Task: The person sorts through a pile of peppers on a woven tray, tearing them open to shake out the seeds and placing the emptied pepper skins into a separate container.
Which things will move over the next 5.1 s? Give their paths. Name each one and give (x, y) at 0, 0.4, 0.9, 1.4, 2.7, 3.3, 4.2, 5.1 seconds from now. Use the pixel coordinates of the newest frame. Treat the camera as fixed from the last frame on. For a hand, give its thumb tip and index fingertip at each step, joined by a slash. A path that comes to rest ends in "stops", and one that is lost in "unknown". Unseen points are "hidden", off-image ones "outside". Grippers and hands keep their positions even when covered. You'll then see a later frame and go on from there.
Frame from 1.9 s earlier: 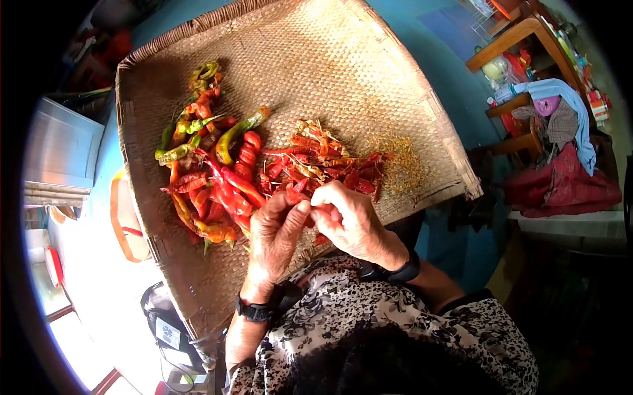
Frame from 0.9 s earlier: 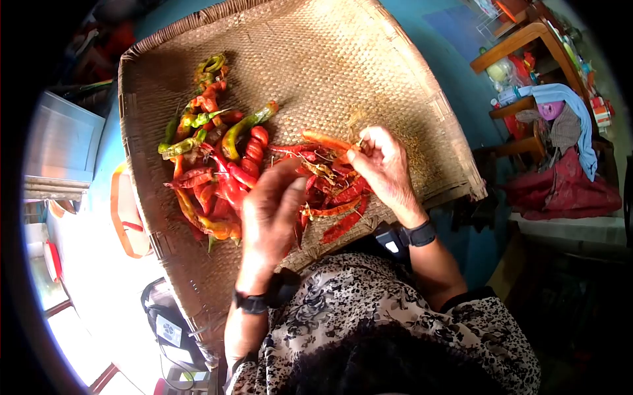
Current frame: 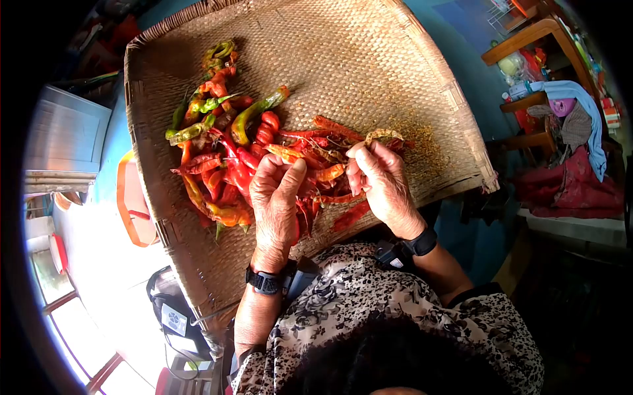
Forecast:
dried orange pepper: (286, 153) (160, 171) hidden hidden hidden hidden hidden hidden
shriveled pale yellow pepper: (383, 135) (392, 135) (374, 143) (355, 153) hidden hidden hidden hidden
dried red pepper: hidden hidden hidden hidden (402, 157) (369, 175) hidden hidden
dried orange-red pepper: hidden hidden hidden hidden hidden hidden (357, 156) (340, 190)
left hand: (300, 159)/(297, 157) (151, 175)/(155, 172) (287, 189)/(271, 156) (158, 178)/(151, 162) (121, 189)/(101, 196) (350, 201)/(347, 185) (134, 183)/(127, 168) (351, 193)/(353, 181)
right hand: (361, 147)/(349, 157) (373, 144)/(363, 154) (349, 160)/(343, 171) (345, 176)/(332, 171) (405, 170)/(410, 163) (382, 188)/(390, 176) (386, 153)/(386, 147) (358, 189)/(361, 187)

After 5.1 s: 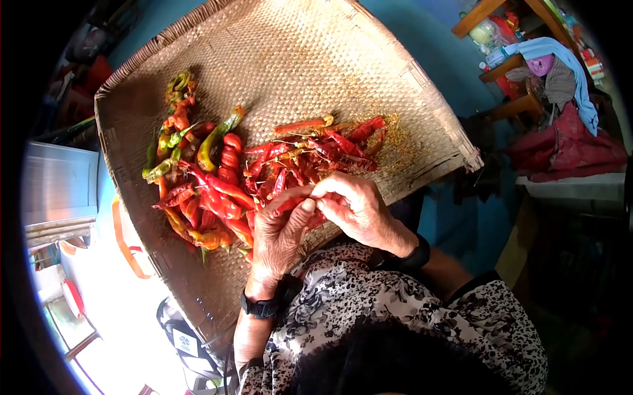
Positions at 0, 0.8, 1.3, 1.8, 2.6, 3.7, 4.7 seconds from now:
long orange-red dried pepper: (302, 125) (302, 125) (302, 125) (302, 125) (302, 125) (281, 168) (248, 190)
dried red pepper: hidden (347, 134) (281, 211) (110, 223) hidden hidden hidden
dried red pepper: hidden hidden hidden (343, 139) (214, 206) hidden hidden
left hand: (311, 201)/(314, 188) (113, 234)/(112, 221) (285, 212)/(281, 209) (105, 241)/(109, 231) (236, 199)/(242, 194) (303, 184)/(304, 168) (157, 217)/(146, 206)
right hand: (317, 197)/(319, 194) (352, 150)/(356, 148) (305, 210)/(307, 198) (366, 131)/(363, 127) (297, 179)/(300, 171) (312, 182)/(316, 177) (287, 184)/(285, 190)

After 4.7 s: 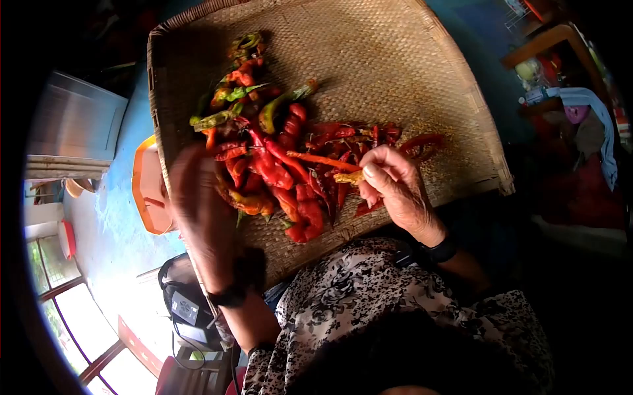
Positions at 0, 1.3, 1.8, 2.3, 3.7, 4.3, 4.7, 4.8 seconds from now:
long orange-red dried pepper: (322, 160) (119, 188) hidden hidden hidden hidden hidden hidden
curved dried red pepper: (423, 141) (423, 141) (423, 141) hidden (426, 152) (430, 151) (410, 142) (369, 167)
left hand: (214, 164)/(199, 149) (129, 195)/(137, 176) (313, 176)/(313, 161) (322, 175)/(323, 163) (213, 149)/(216, 130) (365, 189)/(366, 176) (374, 190)/(373, 178) (378, 185)/(379, 175)
right hand: (366, 163)/(358, 169) (347, 176)/(343, 178) (333, 133)/(329, 117) (397, 108)/(399, 103) (442, 142)/(439, 136) (444, 146)/(447, 145) (421, 155)/(426, 154) (393, 170)/(397, 169)

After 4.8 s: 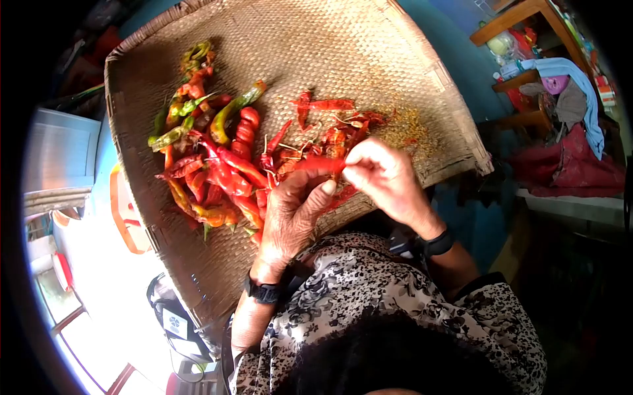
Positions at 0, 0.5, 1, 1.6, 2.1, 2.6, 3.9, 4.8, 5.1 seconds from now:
curved dried red pepper: (318, 164) (96, 188) hidden hidden hidden hidden hidden hidden hidden
small dried red pepper: hidden hidden (386, 120) (338, 166) hidden hidden hidden hidden hidden
dried orange-red pepper: hidden (374, 153) (374, 153) (374, 153) (374, 153) (369, 157) (83, 203) hidden hidden
dried red pepper: hidden hidden hidden hidden hidden hidden hidden (298, 143) (223, 171)
left hand: (330, 183)/(333, 170) (97, 209)/(105, 189) (192, 159)/(191, 141) (328, 184)/(330, 176) (93, 209)/(95, 192) (250, 168)/(247, 147) (95, 221)/(100, 202) (330, 173)/(316, 150) (243, 172)/(254, 174)
right hand: (346, 164)/(351, 162) (377, 126)/(377, 123) (383, 121)/(391, 119) (324, 172)/(321, 169) (419, 138)/(412, 127) (381, 165)/(383, 149) (280, 152)/(268, 144) (337, 149)/(345, 148) (293, 177)/(292, 154)

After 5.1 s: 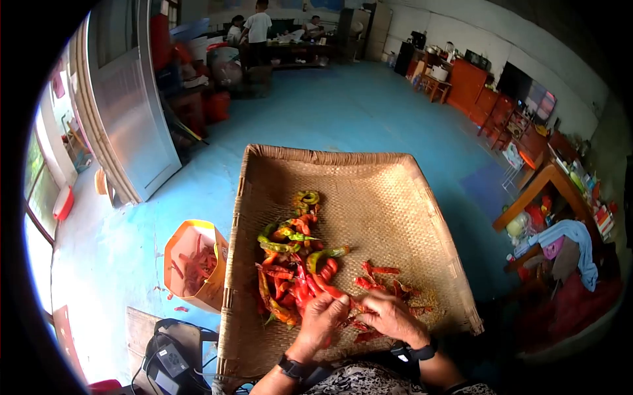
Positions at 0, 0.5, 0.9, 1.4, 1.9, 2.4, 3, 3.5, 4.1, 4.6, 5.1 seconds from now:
long dried red pepper: hidden (354, 284) (372, 281) (359, 307) (344, 298) hidden hidden hidden hidden hidden hidden
pale dried pepper: hidden hidden hidden hidden hidden hidden (352, 305) (228, 254) hidden hidden hidden
straight dried red pepper: (386, 271) (386, 271) (386, 271) (386, 271) (386, 271) (386, 271) (386, 271) (386, 271) (367, 285) (383, 274) (290, 278)
left hand: (343, 294)/(346, 297) (210, 256)/(219, 247) (308, 288)/(311, 277) (356, 309)/(357, 305) (324, 283)/(323, 284) (203, 235)/(192, 230) (353, 308)/(351, 304) (210, 237)/(209, 232) (327, 294)/(327, 284) (356, 304)/(355, 298) (291, 277)/(293, 282)
right hand: (360, 309)/(363, 296) (357, 287)/(357, 274) (370, 280)/(371, 272) (357, 309)/(357, 299) (384, 293)/(377, 281) (380, 296)/(373, 289) (356, 306)/(355, 298) (366, 302)/(360, 297) (374, 295)/(373, 286) (388, 281)/(389, 282) (367, 306)/(370, 287)

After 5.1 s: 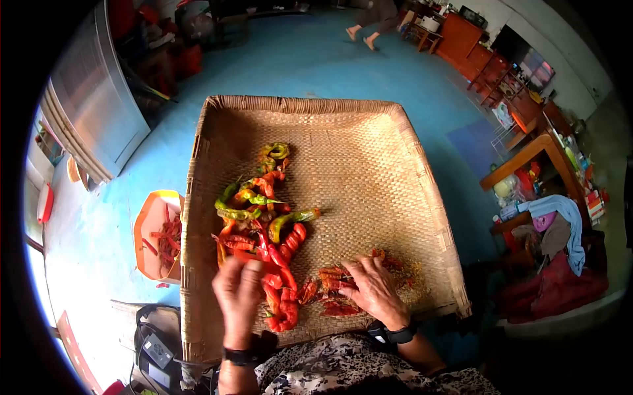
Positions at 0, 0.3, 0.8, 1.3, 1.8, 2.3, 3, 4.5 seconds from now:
dried red pepper: hidden hidden (336, 274) (316, 267) hidden hidden hidden hidden
pointed dried red pepper: hidden hidden hidden (350, 281) (355, 258) (311, 280) hidden hidden
left hand: (252, 260)/(255, 264) (141, 244)/(149, 227) (333, 281)/(331, 268) (304, 265)/(305, 262) (184, 240)/(187, 224) (300, 268)/(294, 249) (202, 241)/(199, 229) (156, 234)/(154, 220)
right hand: (346, 282)/(349, 260) (352, 280)/(352, 269) (353, 280)/(355, 272) (361, 277)/(361, 267) (372, 269)/(371, 259) (346, 284)/(345, 275) (329, 271)/(335, 263) (382, 259)/(389, 262)

